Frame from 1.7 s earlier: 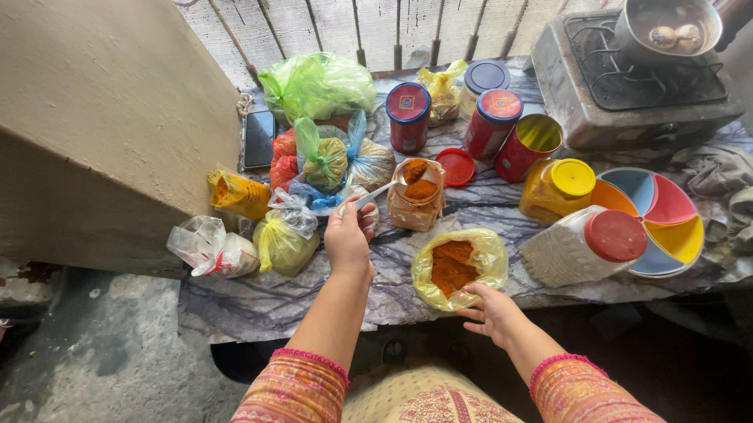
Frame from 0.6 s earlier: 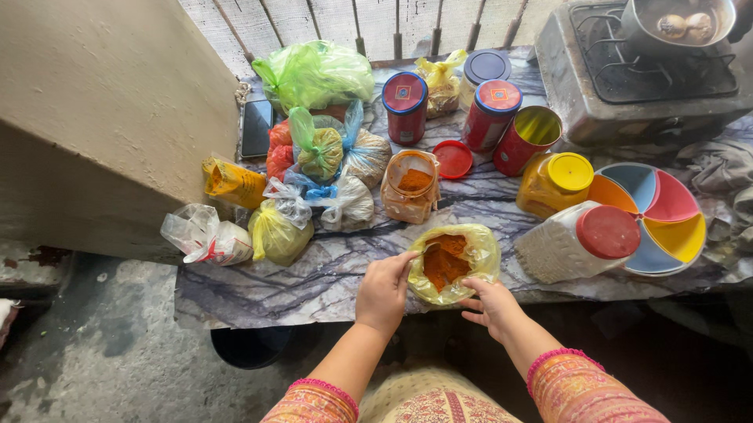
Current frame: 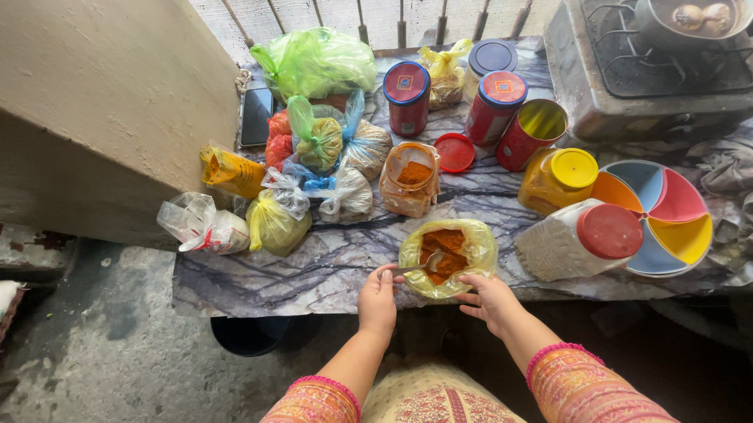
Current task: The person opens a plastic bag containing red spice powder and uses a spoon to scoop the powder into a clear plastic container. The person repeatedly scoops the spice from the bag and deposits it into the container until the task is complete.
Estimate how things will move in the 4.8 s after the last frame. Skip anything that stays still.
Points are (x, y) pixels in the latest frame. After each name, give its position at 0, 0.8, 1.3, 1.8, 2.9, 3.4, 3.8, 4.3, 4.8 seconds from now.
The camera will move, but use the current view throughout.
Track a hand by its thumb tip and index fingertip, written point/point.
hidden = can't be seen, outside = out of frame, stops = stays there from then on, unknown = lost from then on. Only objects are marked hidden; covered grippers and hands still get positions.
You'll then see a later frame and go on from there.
yellow plastic bag of red spice powder: (448, 257) (448, 256) (449, 252) (449, 253) (450, 253) (448, 255) (430, 256) (421, 256) (410, 253)
metal spoon: (416, 267) (404, 241) (385, 169) (414, 205) (421, 246) (412, 229) (376, 172) (370, 183) (365, 252)
left hand: (389, 272)/(397, 268) (362, 247)/(373, 242) (371, 187)/(370, 175) (386, 221)/(389, 211) (396, 254)/(404, 247) (375, 240)/(386, 234) (349, 189)/(356, 178) (341, 203)/(347, 192) (339, 255)/(345, 251)
right hand: (464, 277)/(466, 271) (466, 274)/(467, 266) (468, 268)/(469, 264) (471, 252)/(487, 245) (486, 240)/(479, 233) (487, 242)/(476, 237) (464, 244)/(453, 240) (452, 245)/(443, 240) (448, 248)/(440, 242)

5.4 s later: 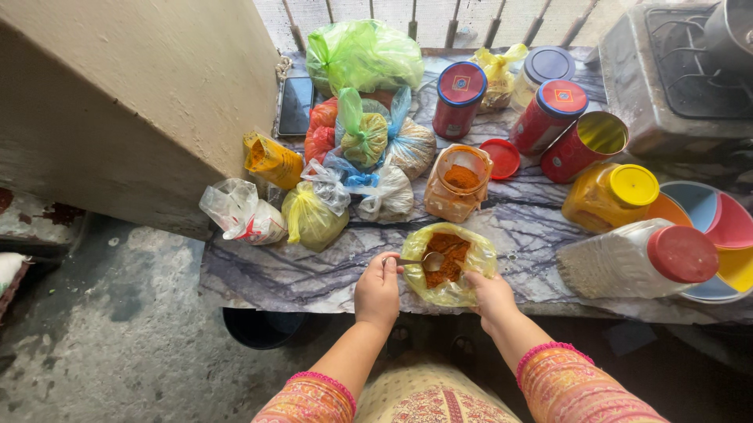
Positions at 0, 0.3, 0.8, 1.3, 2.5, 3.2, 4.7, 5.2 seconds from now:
yellow plastic bag of red spice powder: (448, 263) (449, 265) (450, 264) (452, 262) (453, 265) (456, 266) (458, 259) (469, 257)
metal spoon: (418, 262) (419, 265) (417, 269) (410, 269) (423, 244) (449, 171) (428, 246) (453, 180)
left hand: (391, 259)/(396, 255) (392, 264)/(397, 259) (387, 267)/(396, 265) (376, 265)/(386, 264) (380, 241)/(392, 240) (429, 200)/(431, 182) (389, 254)/(399, 249) (432, 196)/(432, 185)
right hand: (467, 271)/(470, 267) (473, 268)/(473, 261) (475, 265)/(474, 256) (484, 262)/(482, 256) (484, 266)/(481, 260) (484, 267)/(497, 258) (499, 246)/(489, 237) (510, 241)/(495, 235)

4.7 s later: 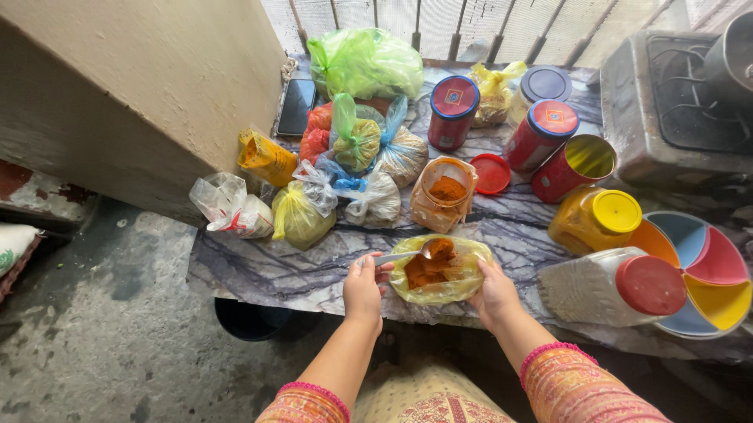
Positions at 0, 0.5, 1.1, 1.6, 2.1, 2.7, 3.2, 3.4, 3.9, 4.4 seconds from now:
yellow plastic bag of red spice powder: (439, 269) (449, 268) (442, 274) (444, 275) (448, 275) (452, 274) (447, 282) (445, 285) (436, 292) (437, 288)
metal spoon: (407, 254) (428, 190) (415, 247) (409, 271) (429, 266) hidden hidden hidden (412, 265) hidden
left hand: (368, 258)/(379, 254) (406, 205)/(409, 193) (379, 242)/(386, 239) (386, 269)/(388, 265) (411, 268)/(410, 262) (416, 238)/(412, 238) (416, 259)/(414, 242) (414, 256)/(416, 253) (415, 268)/(423, 259) (421, 272)/(417, 259)
right hand: (480, 259)/(472, 249) (490, 255)/(478, 248) (464, 283)/(469, 272) (478, 268)/(475, 264) (480, 255)/(474, 250) (478, 260)/(477, 249) (476, 263)/(464, 256) (476, 265)/(468, 259) (437, 274)/(435, 269) (446, 266)/(443, 260)

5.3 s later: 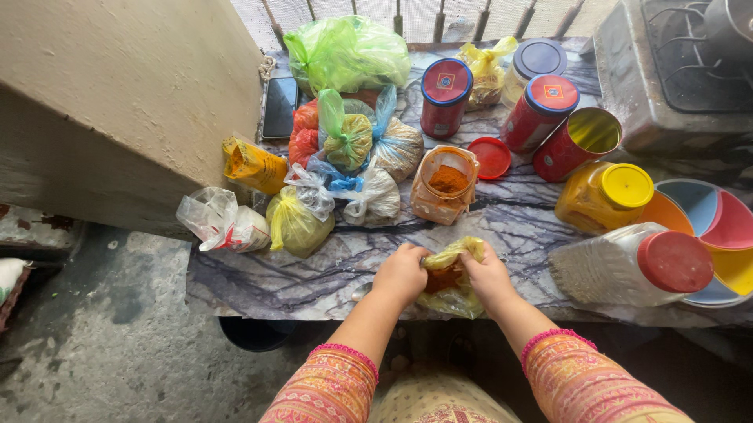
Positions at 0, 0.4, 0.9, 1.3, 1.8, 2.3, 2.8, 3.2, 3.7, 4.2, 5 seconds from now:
left hand: (421, 270)/(431, 258) (415, 253)/(410, 247) (425, 253)/(416, 228) (450, 270)/(453, 258) (441, 256)/(448, 246) (449, 272)/(447, 258) (441, 262)/(446, 253) (433, 251)/(440, 244) (437, 257)/(437, 235) (408, 264)/(396, 246) (417, 272)/(420, 262)
right hand: (463, 251)/(459, 244) (457, 271)/(467, 247) (471, 277)/(467, 255) (477, 277)/(468, 254) (463, 273)/(470, 255) (474, 264)/(473, 253) (474, 271)/(475, 255) (471, 277)/(464, 252) (469, 271)/(478, 255) (471, 268)/(467, 261) (482, 273)/(483, 260)

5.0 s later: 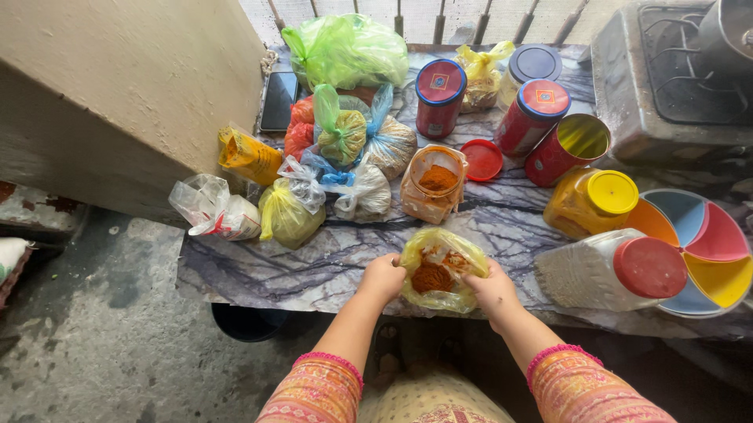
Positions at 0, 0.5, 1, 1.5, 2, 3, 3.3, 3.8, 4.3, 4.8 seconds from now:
metal spoon: hidden hidden hidden hidden hidden (409, 272) (405, 272) (397, 286) (424, 292) (428, 300)
left hand: (400, 271)/(404, 262) (411, 264)/(390, 243) (406, 265)/(410, 254) (398, 256)/(388, 240) (430, 266)/(420, 263) (402, 276)/(403, 271) (390, 270)/(397, 270) (397, 295)/(401, 285) (419, 312)/(425, 302) (434, 303)/(435, 294)

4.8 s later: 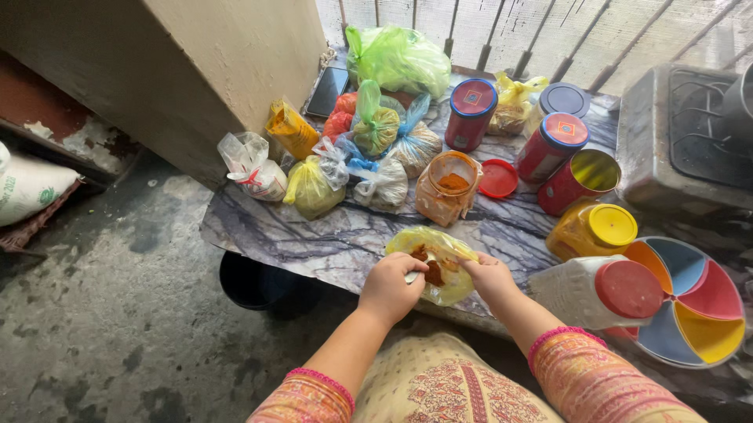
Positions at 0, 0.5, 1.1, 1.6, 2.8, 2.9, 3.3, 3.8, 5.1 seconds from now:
metal spoon: (418, 270) (419, 266) (410, 275) (392, 264) (395, 249) (396, 249) (399, 249) (396, 252) (382, 235)
left hand: (422, 273)/(425, 267) (426, 270)/(428, 263) (406, 281)/(412, 276) (389, 266)/(395, 261) (387, 258)/(393, 254) (387, 257)/(393, 254) (388, 262)/(395, 258) (387, 262)/(393, 259) (373, 248)/(378, 243)
right hand: (460, 258)/(454, 258) (460, 273)/(465, 262) (450, 279)/(452, 281) (458, 274)/(455, 269) (456, 267)/(456, 264) (457, 266)/(455, 262) (459, 265)/(459, 261) (458, 266)/(460, 259) (433, 238)/(434, 231)

